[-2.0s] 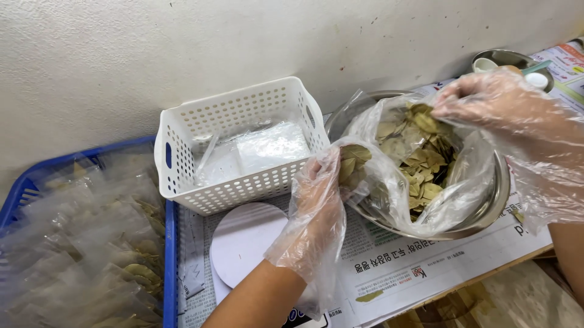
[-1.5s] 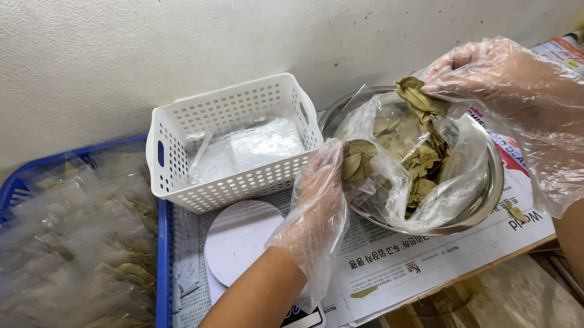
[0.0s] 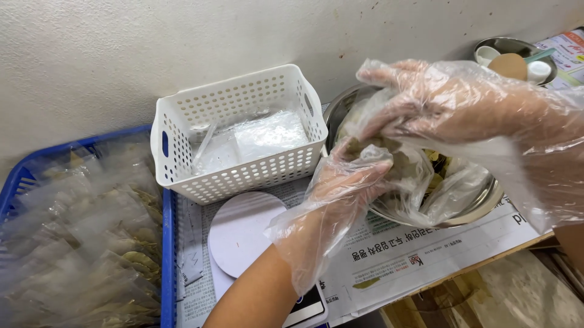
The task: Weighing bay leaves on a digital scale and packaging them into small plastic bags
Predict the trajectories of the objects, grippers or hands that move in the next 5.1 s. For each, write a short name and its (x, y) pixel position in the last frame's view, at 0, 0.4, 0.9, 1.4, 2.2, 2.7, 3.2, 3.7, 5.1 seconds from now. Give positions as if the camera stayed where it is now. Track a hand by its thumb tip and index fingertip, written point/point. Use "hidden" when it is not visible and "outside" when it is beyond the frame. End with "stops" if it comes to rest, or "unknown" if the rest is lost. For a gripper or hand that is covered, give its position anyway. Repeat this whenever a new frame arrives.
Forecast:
small clear plastic bag of bay leaves: (383, 146) (373, 162) (355, 174) (354, 171) (375, 164) (369, 160) (365, 159) (366, 151) (373, 145)
bunch of dried bay leaves: hidden hidden hidden hidden (431, 62) (407, 105) (387, 112) (383, 115) (391, 120)
left hand: (391, 166)/(384, 123) (363, 160)/(359, 151) (347, 164)/(332, 162) (351, 162)/(334, 149) (366, 152)/(350, 148) (361, 151)/(341, 148) (361, 155)/(340, 153) (360, 148)/(340, 148) (361, 150)/(339, 148)
right hand: (395, 131)/(370, 138) (398, 118)/(393, 121) (421, 127)/(401, 126) (422, 160)/(402, 132) (422, 86)/(419, 69) (409, 102)/(406, 91) (396, 98)/(401, 85) (398, 94)/(392, 105) (399, 105)/(398, 105)

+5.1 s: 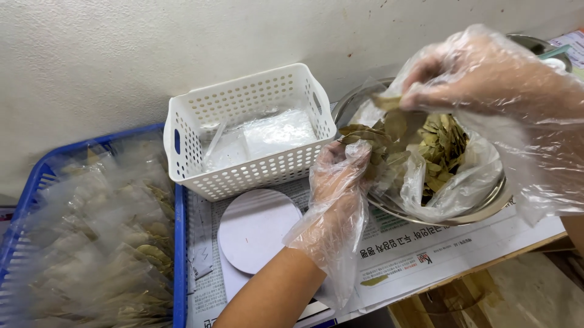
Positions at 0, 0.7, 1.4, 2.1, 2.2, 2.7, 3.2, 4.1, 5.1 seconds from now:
small clear plastic bag of bay leaves: (380, 141) (382, 142) (270, 176) (251, 236) (257, 231) (257, 238) (268, 229) (187, 295) (30, 149)
left hand: (368, 147)/(346, 146) (358, 148)/(354, 130) (242, 195)/(256, 160) (231, 283)/(215, 244) (235, 279)/(225, 241) (236, 274)/(220, 236) (263, 274)/(250, 234) (171, 327)/(131, 296) (75, 206)/(87, 203)
right hand: (406, 102)/(405, 102) (405, 104)/(393, 106) (330, 107)/(327, 95) (272, 182)/(265, 182) (275, 180)/(270, 179) (294, 174)/(304, 173) (271, 198)/(292, 200) (251, 218)/(243, 226) (65, 116)/(53, 126)

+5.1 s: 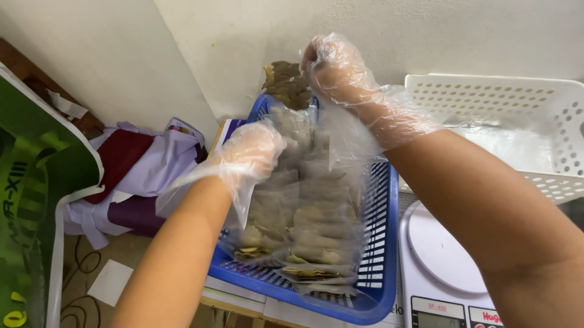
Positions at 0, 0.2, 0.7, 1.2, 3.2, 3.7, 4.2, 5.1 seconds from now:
small clear plastic bag of bay leaves: (287, 89) (284, 103) (294, 117) hidden hidden hidden hidden hidden
left hand: (280, 148)/(282, 149) (257, 172)/(283, 173) (267, 114)/(285, 108) (407, 118)/(407, 122) outside outside outside outside
right hand: (312, 70)/(302, 75) (307, 86)/(297, 94) (314, 84)/(307, 95) outside outside outside outside outside

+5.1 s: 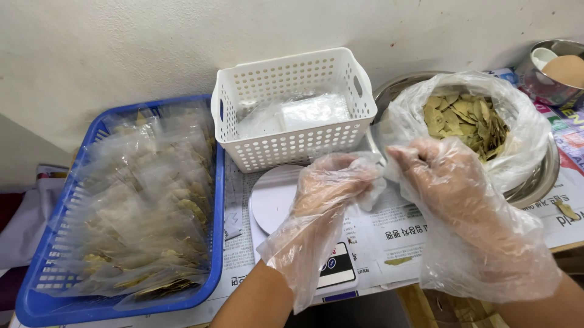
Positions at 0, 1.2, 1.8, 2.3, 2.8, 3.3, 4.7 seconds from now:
small clear plastic bag: (383, 164) (379, 162) (390, 154) (392, 149) (393, 160) (391, 175) (365, 169)
left hand: (373, 179)/(365, 158) (367, 157)/(355, 149) (388, 150)/(388, 149) (388, 145)/(374, 134) (398, 181)/(381, 158) (381, 184)/(368, 165) (363, 171)/(348, 167)
right hand: (397, 159)/(400, 163) (443, 153)/(444, 142) (465, 119)/(464, 98) (458, 120)/(449, 115) (405, 161)/(431, 172) (422, 159)/(416, 164) (395, 163)/(410, 125)

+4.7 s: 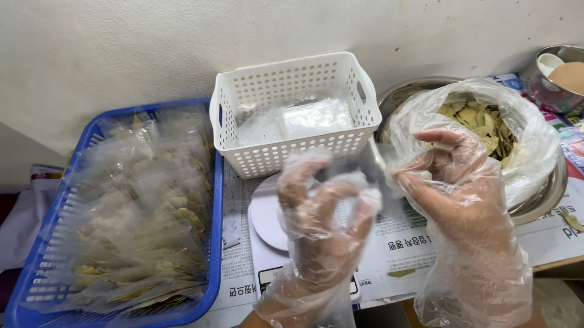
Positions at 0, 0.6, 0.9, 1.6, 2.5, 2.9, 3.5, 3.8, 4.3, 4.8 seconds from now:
small clear plastic bag: (370, 182) (364, 177) (361, 184) (375, 180) (401, 159) (422, 150) (442, 127) (444, 132) (447, 121) (436, 118)
bunch of dried bay leaves: hidden hidden hidden hidden hidden (454, 117) (501, 58) (477, 73) (461, 98) (438, 120)
left hand: (368, 186)/(352, 181) (348, 194)/(343, 185) (360, 198)/(312, 153) (411, 222)/(379, 157) (409, 190)/(371, 125) (434, 185)/(407, 145) (453, 157)/(402, 80) (454, 169)/(463, 95) (453, 151)/(407, 57) (463, 147)/(387, 74)
right hand: (400, 177)/(417, 137) (392, 167)/(395, 166) (380, 230)/(357, 182) (432, 191)/(400, 144) (443, 137)/(444, 121) (506, 120)/(469, 104) (542, 68)/(541, 56) (489, 67)/(494, 51) (461, 94)/(491, 90) (471, 114)/(442, 116)

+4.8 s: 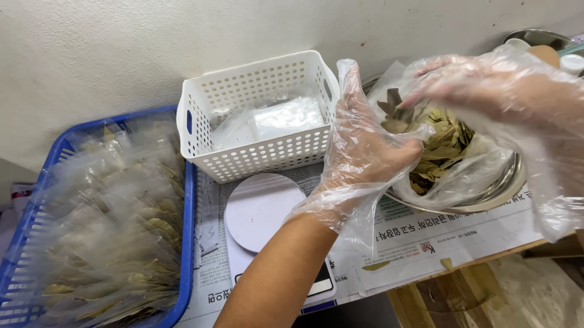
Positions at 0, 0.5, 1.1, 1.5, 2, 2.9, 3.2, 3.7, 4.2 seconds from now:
small clear plastic bag: (397, 109) (392, 109) (370, 139) (352, 136) (348, 136) (367, 152) (370, 151) (384, 147) (398, 132)
bunch of dried bay leaves: (396, 111) (400, 118) (368, 148) (347, 146) (341, 147) (364, 159) (367, 159) (384, 153) hidden
bunch of dried bay leaves: hidden hidden hidden hidden (436, 120) (462, 71) (437, 102) (417, 103) (421, 104)
left hand: (420, 136)/(345, 69) (344, 137)/(352, 131) (380, 184)/(367, 130) (371, 171)/(347, 138) (354, 165)/(343, 149) (353, 164)/(352, 156) (357, 166)/(356, 149) (380, 159)/(374, 140) (389, 160)/(385, 146)
right hand: (430, 103)/(406, 107) (423, 82)/(441, 81) (403, 134)/(392, 132) (427, 126)/(420, 120) (434, 111)/(436, 107) (489, 59)/(485, 48) (447, 90)/(452, 71) (423, 87)/(429, 74) (455, 60)/(473, 62)

